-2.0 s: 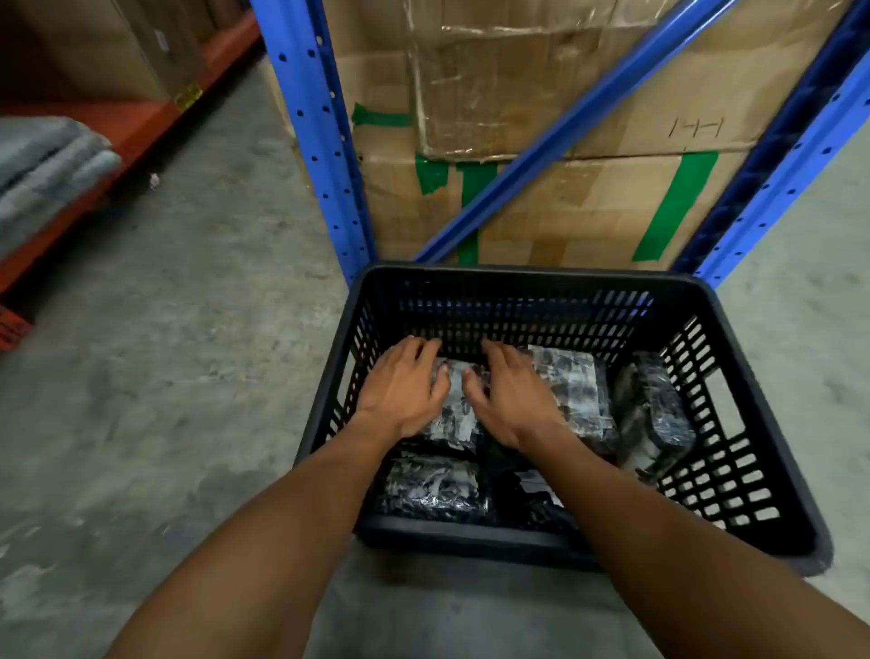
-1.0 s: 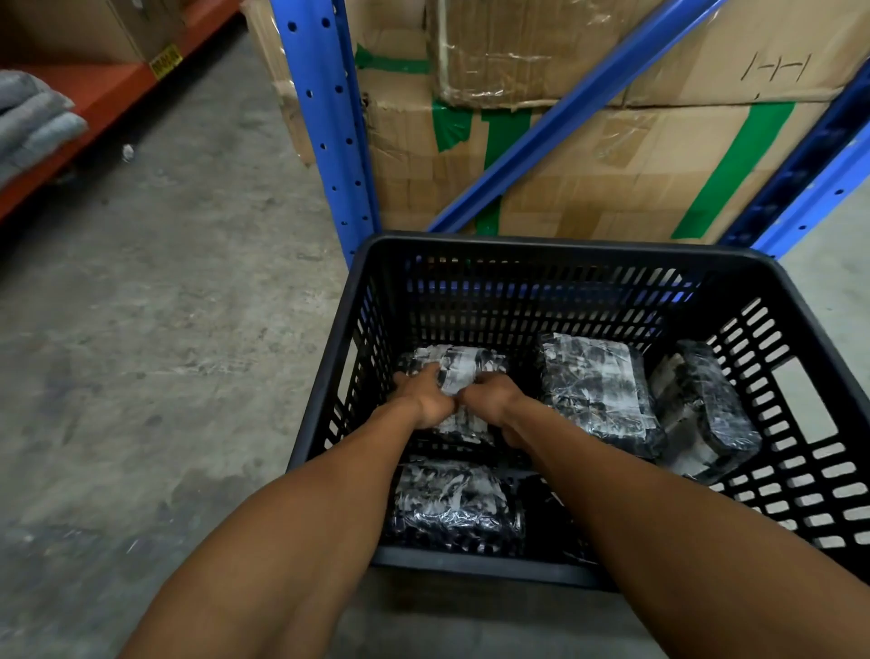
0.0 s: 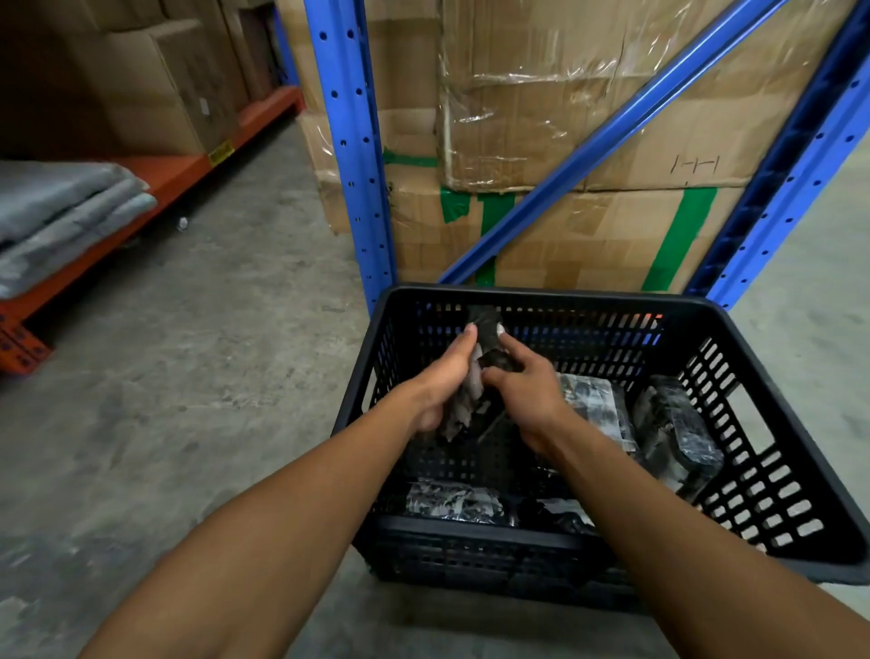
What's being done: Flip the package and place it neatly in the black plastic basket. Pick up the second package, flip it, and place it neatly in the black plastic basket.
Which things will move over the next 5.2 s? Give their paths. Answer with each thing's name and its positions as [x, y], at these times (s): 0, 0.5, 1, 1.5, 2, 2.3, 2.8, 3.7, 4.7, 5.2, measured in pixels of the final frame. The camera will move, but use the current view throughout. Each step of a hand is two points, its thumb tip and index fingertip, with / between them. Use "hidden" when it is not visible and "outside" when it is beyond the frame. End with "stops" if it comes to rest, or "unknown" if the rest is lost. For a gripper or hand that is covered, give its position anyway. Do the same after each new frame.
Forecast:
black wrapped package with plain white label: [476, 374] [473, 360] [490, 362] [486, 371] [482, 358] [484, 345] [462, 402] [455, 426] [461, 443] [461, 443]
black wrapped package with barcode label: [593, 413] [593, 413] [593, 413] [593, 413] [593, 413] [593, 413] [593, 413] [593, 413] [576, 408] [582, 402]
left hand: [478, 321]/[495, 357] [470, 334]/[427, 295] [456, 332]/[437, 293] [464, 368]/[428, 308] [464, 359]/[417, 290] [460, 347]/[427, 282] [471, 422]/[442, 337] [450, 445]/[441, 389] [548, 398]/[536, 357] [577, 433]/[537, 383]
right hand: [485, 373]/[503, 335] [507, 371]/[492, 342] [515, 368]/[526, 330] [521, 362]/[526, 325] [523, 360]/[535, 303] [522, 352]/[561, 284] [492, 400]/[500, 358] [465, 455]/[482, 401] [573, 402]/[590, 380] [580, 422]/[592, 393]

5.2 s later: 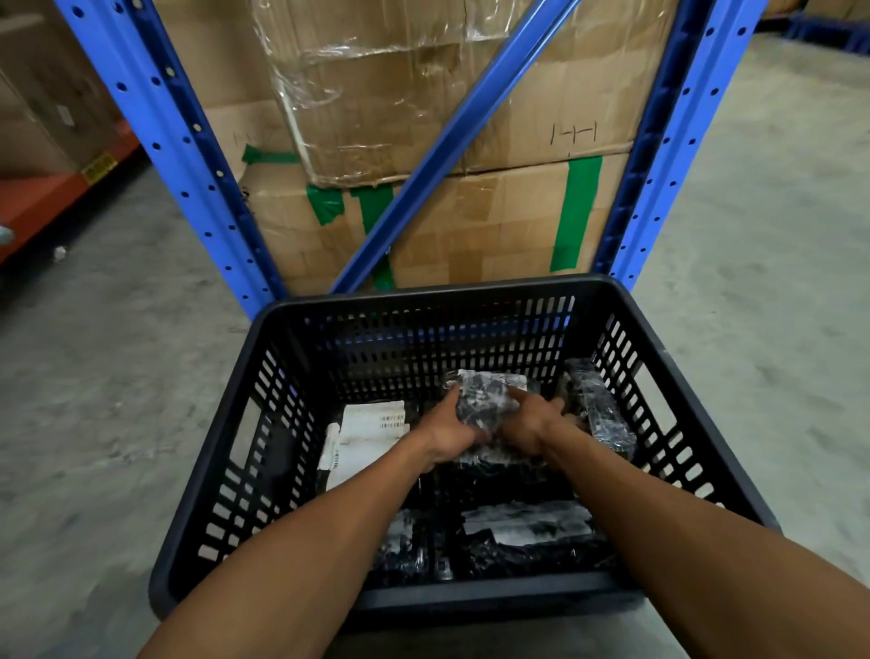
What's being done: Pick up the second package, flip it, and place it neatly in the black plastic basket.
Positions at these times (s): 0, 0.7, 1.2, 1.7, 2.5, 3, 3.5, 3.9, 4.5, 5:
black wrapped package with barcode label: [488, 405] [437, 371] [383, 377] [374, 368] [398, 397] [359, 423] [360, 434] [359, 435] [364, 435] [361, 446]
left hand: [494, 435]/[453, 384] [444, 391]/[403, 337] [365, 293]/[432, 320] [336, 302]/[405, 319] [398, 390]/[370, 311] [355, 416]/[345, 358] [352, 437]/[345, 386] [352, 441]/[346, 385] [350, 441]/[344, 386] [472, 411]/[458, 370]
right hand: [497, 422]/[510, 387] [459, 368]/[464, 306] [410, 335]/[439, 231] [440, 342]/[461, 286] [441, 373]/[457, 314] [390, 428]/[417, 360] [380, 446]/[407, 390] [389, 451]/[413, 387] [389, 449]/[408, 386] [491, 417]/[513, 394]

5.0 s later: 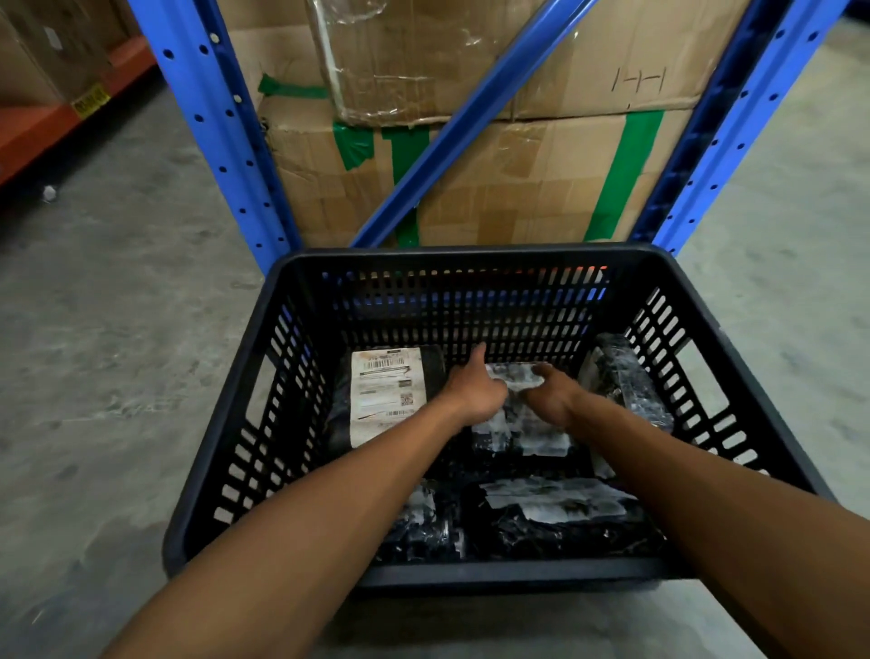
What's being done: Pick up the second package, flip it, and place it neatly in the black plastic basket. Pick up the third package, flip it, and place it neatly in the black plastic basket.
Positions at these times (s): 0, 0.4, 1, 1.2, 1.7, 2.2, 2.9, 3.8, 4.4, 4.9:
black wrapped package with barcode and QR label: [521, 412] [522, 408] [521, 382] [537, 360] [546, 339] [504, 324] [458, 350] [378, 387] stops
left hand: [497, 382]/[481, 338] [503, 414]/[473, 368] [519, 371]/[506, 346] [541, 357]/[523, 320] [488, 317]/[453, 300] [443, 299]/[442, 280] [436, 344]/[391, 284] [366, 382]/[342, 327] [359, 378]/[342, 326] [357, 376]/[347, 322]
right hand: [512, 389]/[534, 367] [521, 397]/[531, 378] [542, 348]/[513, 377] [565, 319]/[519, 357] [585, 299]/[542, 322] [570, 282]/[516, 303] [487, 342]/[500, 295] [411, 368]/[427, 324] [404, 367]/[418, 331] [412, 386]/[419, 337]

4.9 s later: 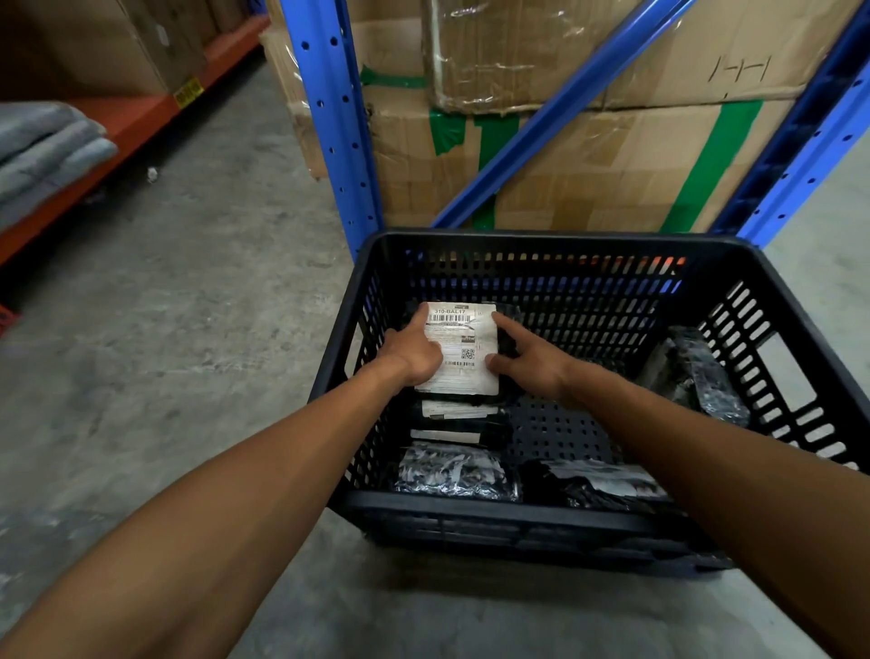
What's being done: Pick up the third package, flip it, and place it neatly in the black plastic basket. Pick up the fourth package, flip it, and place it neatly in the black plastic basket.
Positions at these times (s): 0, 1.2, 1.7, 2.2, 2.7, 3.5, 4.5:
black wrapped package with smudged label: [453, 473] [479, 436] [536, 341] [545, 297] [543, 298] [569, 365] [570, 250]
left hand: [433, 347]/[425, 298] [463, 411]/[470, 422] [518, 348]/[516, 191] [506, 230]/[469, 148] [502, 229]/[471, 158] [559, 296]/[555, 216] [509, 246]/[466, 260]
right hand: [485, 360]/[491, 315] [524, 476]/[499, 418] [583, 326]/[561, 287] [590, 251]/[621, 147] [584, 259]/[622, 171] [571, 307]/[572, 208] [606, 233]/[604, 226]

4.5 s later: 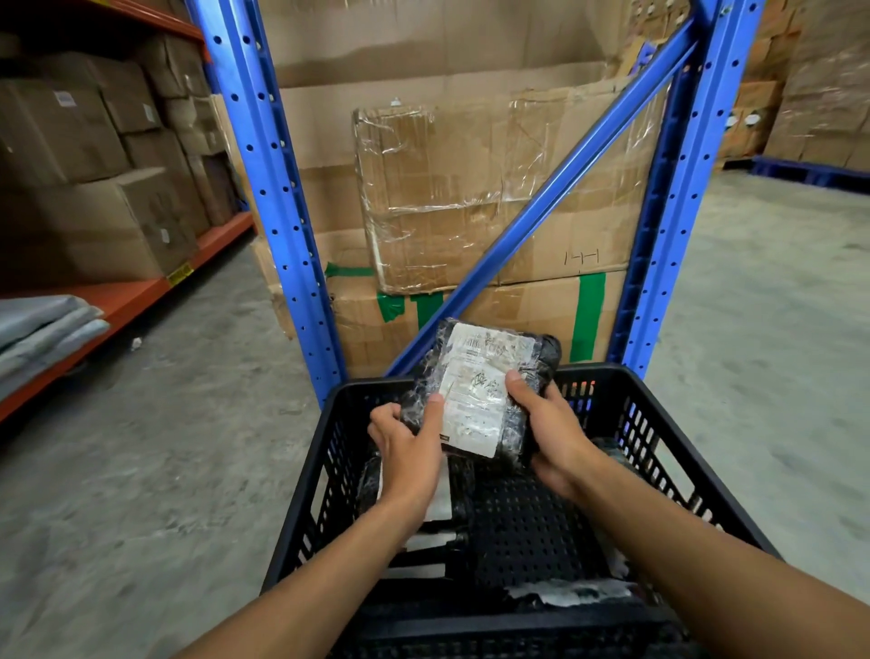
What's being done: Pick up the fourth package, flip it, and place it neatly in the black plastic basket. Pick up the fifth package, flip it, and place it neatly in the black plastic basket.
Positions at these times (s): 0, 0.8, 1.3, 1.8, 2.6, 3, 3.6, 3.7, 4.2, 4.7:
black wrapped package with smudged label: [480, 391] [536, 437] [547, 468] [530, 487] [536, 484] [541, 484] [538, 516] stops
clear-wrapped black package with red-marked label: [612, 510] [612, 510] [612, 510] [612, 510] [612, 510] [612, 510] [607, 492] [604, 484] [604, 428] [556, 397]
left hand: [436, 392]/[407, 404] [511, 439]/[473, 417] [524, 467]/[486, 453] [511, 509]/[471, 489] [532, 541]/[496, 474] [530, 514]/[516, 476] [545, 533]/[538, 514] [547, 517]/[537, 494] [554, 429]/[535, 403] [504, 395]/[479, 351]
right hand: [504, 377]/[506, 370] [532, 415]/[569, 397] [556, 464]/[565, 458] [539, 500]/[557, 470] [545, 548]/[537, 467] [575, 476]/[567, 471] [584, 485]/[584, 434] [579, 483]/[575, 437] [588, 415]/[601, 353] [560, 384]/[565, 322]

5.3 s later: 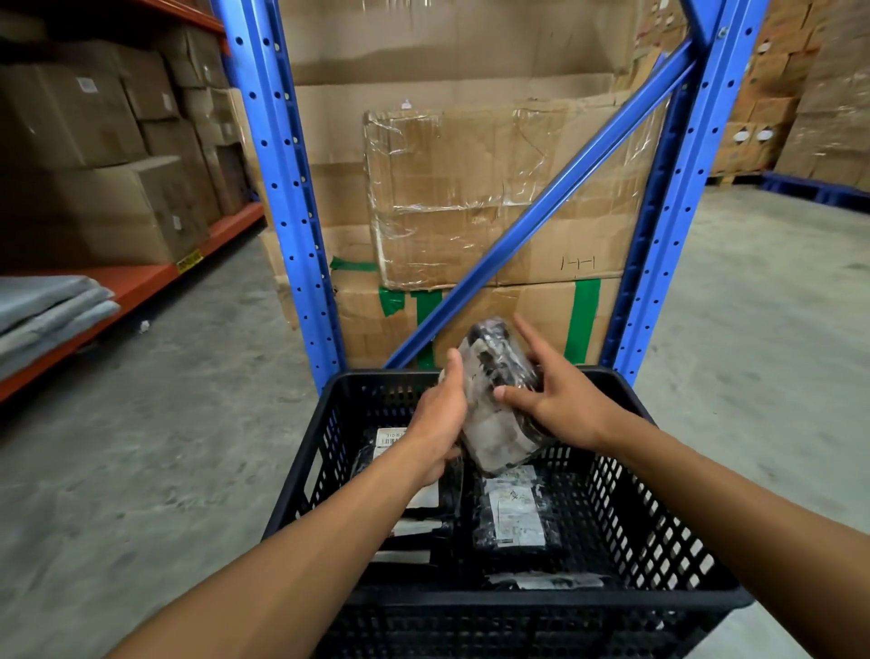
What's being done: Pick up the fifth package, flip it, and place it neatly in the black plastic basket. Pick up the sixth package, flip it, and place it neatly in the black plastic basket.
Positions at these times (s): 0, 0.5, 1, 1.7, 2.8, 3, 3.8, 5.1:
clear-wrapped black package with red-marked label: [499, 395] [464, 398] [483, 418] [514, 429] [522, 477] [522, 477] [518, 479] [512, 517]
black wrapped package with wide white label: [546, 582] [546, 582] [546, 582] [546, 582] [546, 582] [546, 582] [546, 582] [542, 442]
left hand: [456, 349]/[480, 373] [409, 348]/[455, 362] [416, 354]/[466, 380] [485, 401]/[461, 368] [512, 475]/[477, 439] [512, 475]/[477, 438] [514, 490]/[486, 447] [498, 401]/[477, 360]
right hand: [490, 388]/[513, 307] [503, 377]/[505, 331] [508, 383]/[522, 351] [516, 414]/[523, 376] [530, 487]/[531, 452] [527, 485]/[527, 450] [530, 491]/[530, 452] [576, 407]/[574, 419]

